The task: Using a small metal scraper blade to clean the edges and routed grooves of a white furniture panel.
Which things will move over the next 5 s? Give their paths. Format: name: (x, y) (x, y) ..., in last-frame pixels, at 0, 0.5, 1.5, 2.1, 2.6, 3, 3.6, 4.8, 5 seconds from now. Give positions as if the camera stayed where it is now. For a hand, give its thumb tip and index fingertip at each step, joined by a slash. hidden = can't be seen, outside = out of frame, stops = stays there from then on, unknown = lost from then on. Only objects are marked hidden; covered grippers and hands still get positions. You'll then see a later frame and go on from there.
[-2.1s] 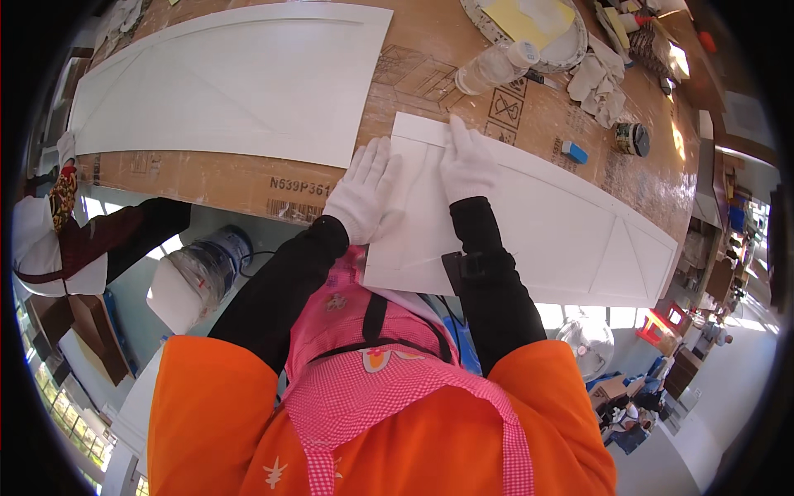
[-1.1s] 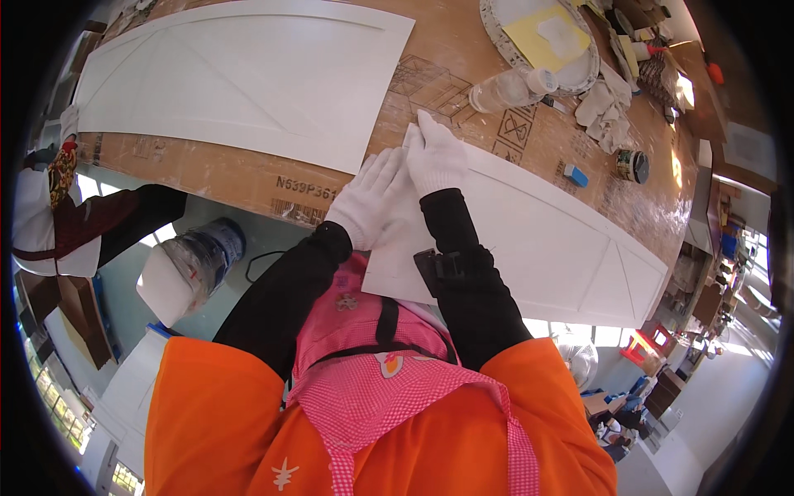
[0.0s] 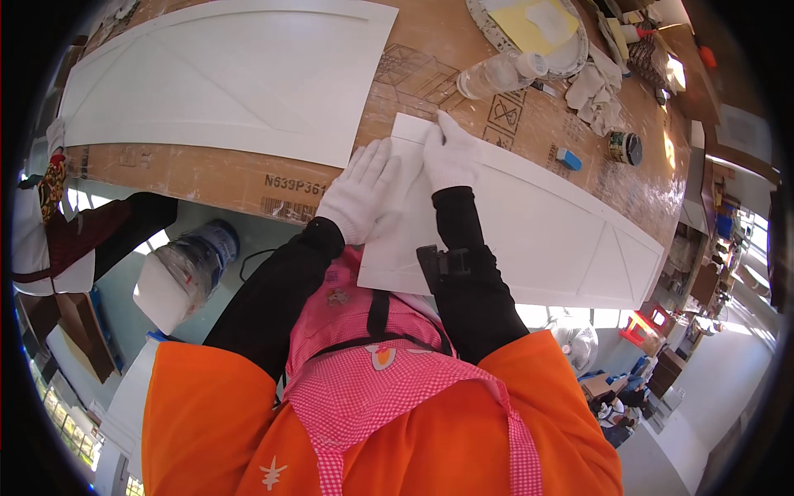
small scraper blade: (440, 130) (430, 123) (433, 134) (402, 124) (419, 120) (507, 145) (409, 146) (393, 138) (405, 133)
right hand: (438, 128)/(444, 114) (433, 120)/(441, 106) (417, 140)/(423, 123) (406, 128)/(413, 113) (415, 126)/(424, 110) (509, 151)/(513, 138) (410, 162)/(413, 138) (400, 149)/(397, 130) (412, 140)/(412, 122)

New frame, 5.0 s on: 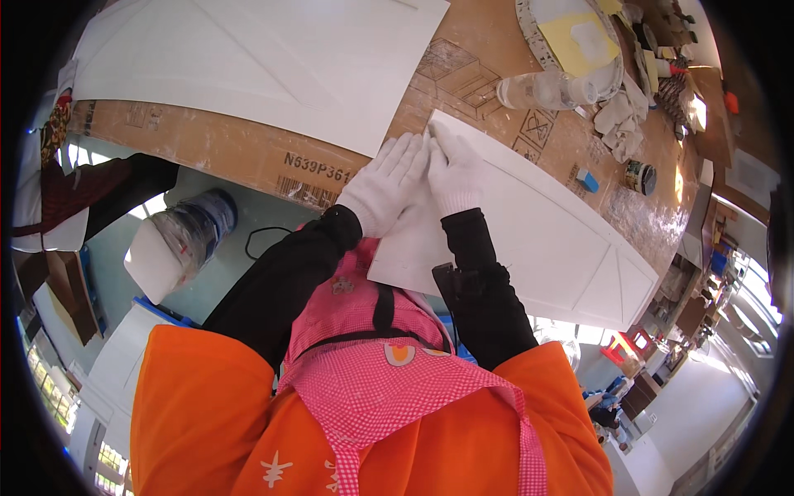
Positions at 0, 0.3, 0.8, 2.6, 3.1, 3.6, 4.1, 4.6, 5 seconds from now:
small scraper blade: (432, 131) (427, 142) (448, 123) (466, 143) (439, 160) hidden hidden hidden hidden
left hand: (410, 208)/(423, 148) (408, 209)/(420, 150) (412, 207)/(421, 149) (411, 205)/(419, 151) (413, 204)/(419, 148) (361, 190)/(354, 153) (287, 131)/(241, 139) (287, 132)/(242, 138) unknown
right hand: (439, 140)/(440, 121) (431, 154)/(433, 136) (445, 131)/(451, 115) (476, 155)/(479, 140) (449, 166)/(450, 146) (455, 170)/(443, 149) (452, 187)/(430, 169) (464, 175)/(446, 152) (464, 176)/(444, 153)

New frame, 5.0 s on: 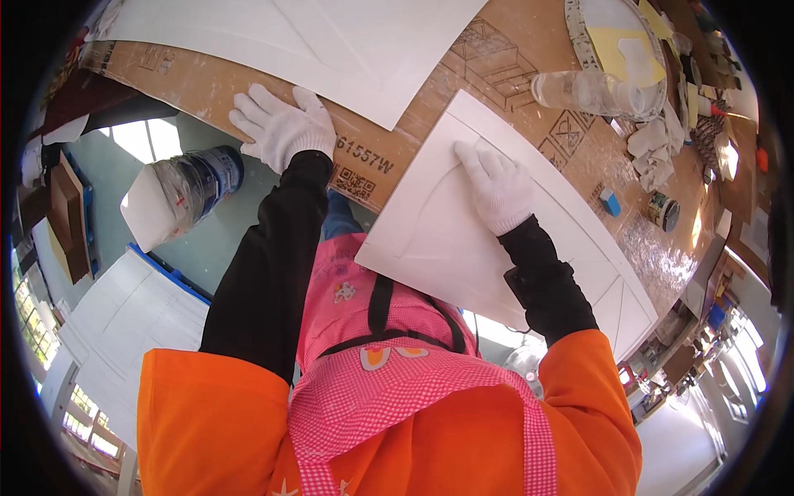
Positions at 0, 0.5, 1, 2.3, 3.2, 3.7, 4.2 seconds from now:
right hand: (482, 169)/(465, 139) (471, 169)/(448, 139) (480, 172)/(464, 139) (427, 193)/(405, 170) (390, 245)/(365, 233) (435, 193)/(415, 168) (460, 162)/(450, 136)

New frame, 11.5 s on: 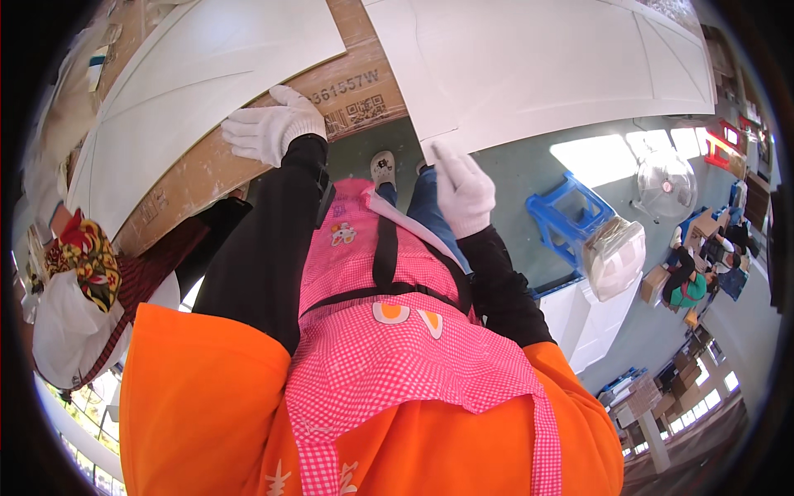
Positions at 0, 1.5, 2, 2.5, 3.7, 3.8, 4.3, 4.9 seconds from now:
small scraper blade: hidden hidden hidden hidden hidden (501, 121) (575, 111) (608, 111)
right hand: (440, 164)/(439, 142) (451, 163)/(445, 141) (442, 162)/(437, 139) (458, 149)/(455, 127) (446, 161)/(441, 139) (500, 134)/(501, 113) (573, 113)/(578, 103) (599, 111)/(605, 102)

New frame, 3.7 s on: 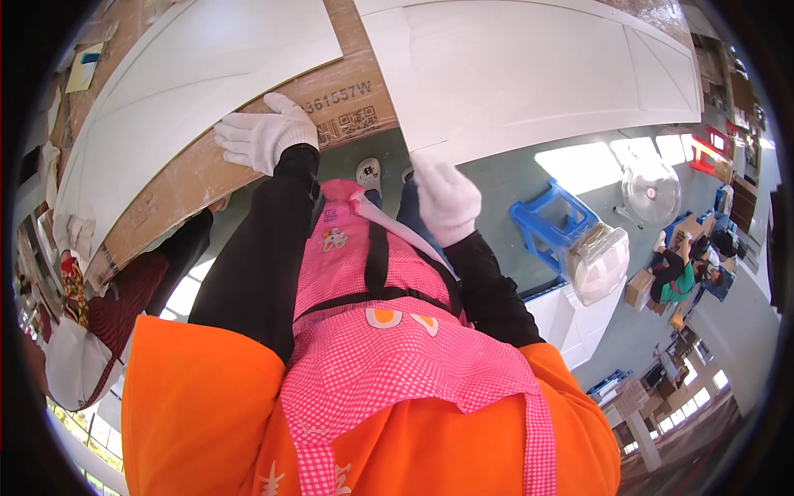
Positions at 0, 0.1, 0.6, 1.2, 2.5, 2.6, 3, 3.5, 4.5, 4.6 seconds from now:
small scraper blade: hidden (491, 133) (564, 123) (596, 124) hidden hidden (563, 130) (507, 135) hidden hidden
left hand: (271, 94)/(219, 117) (270, 94)/(219, 117) (265, 97)/(216, 120) (248, 94)/(198, 120) (264, 97)/(212, 123) (266, 95)/(214, 122) (264, 96)/(212, 119) (267, 94)/(217, 116) (288, 92)/(239, 113) unknown
right hand: (436, 171)/(432, 150) (490, 145)/(492, 125) (561, 126)/(566, 115) (587, 124)/(594, 115) (545, 139)/(548, 119) (499, 157)/(498, 133) (557, 137)/(559, 124) (515, 138)/(503, 125) (454, 203)/(454, 205) (454, 200)/(460, 203)

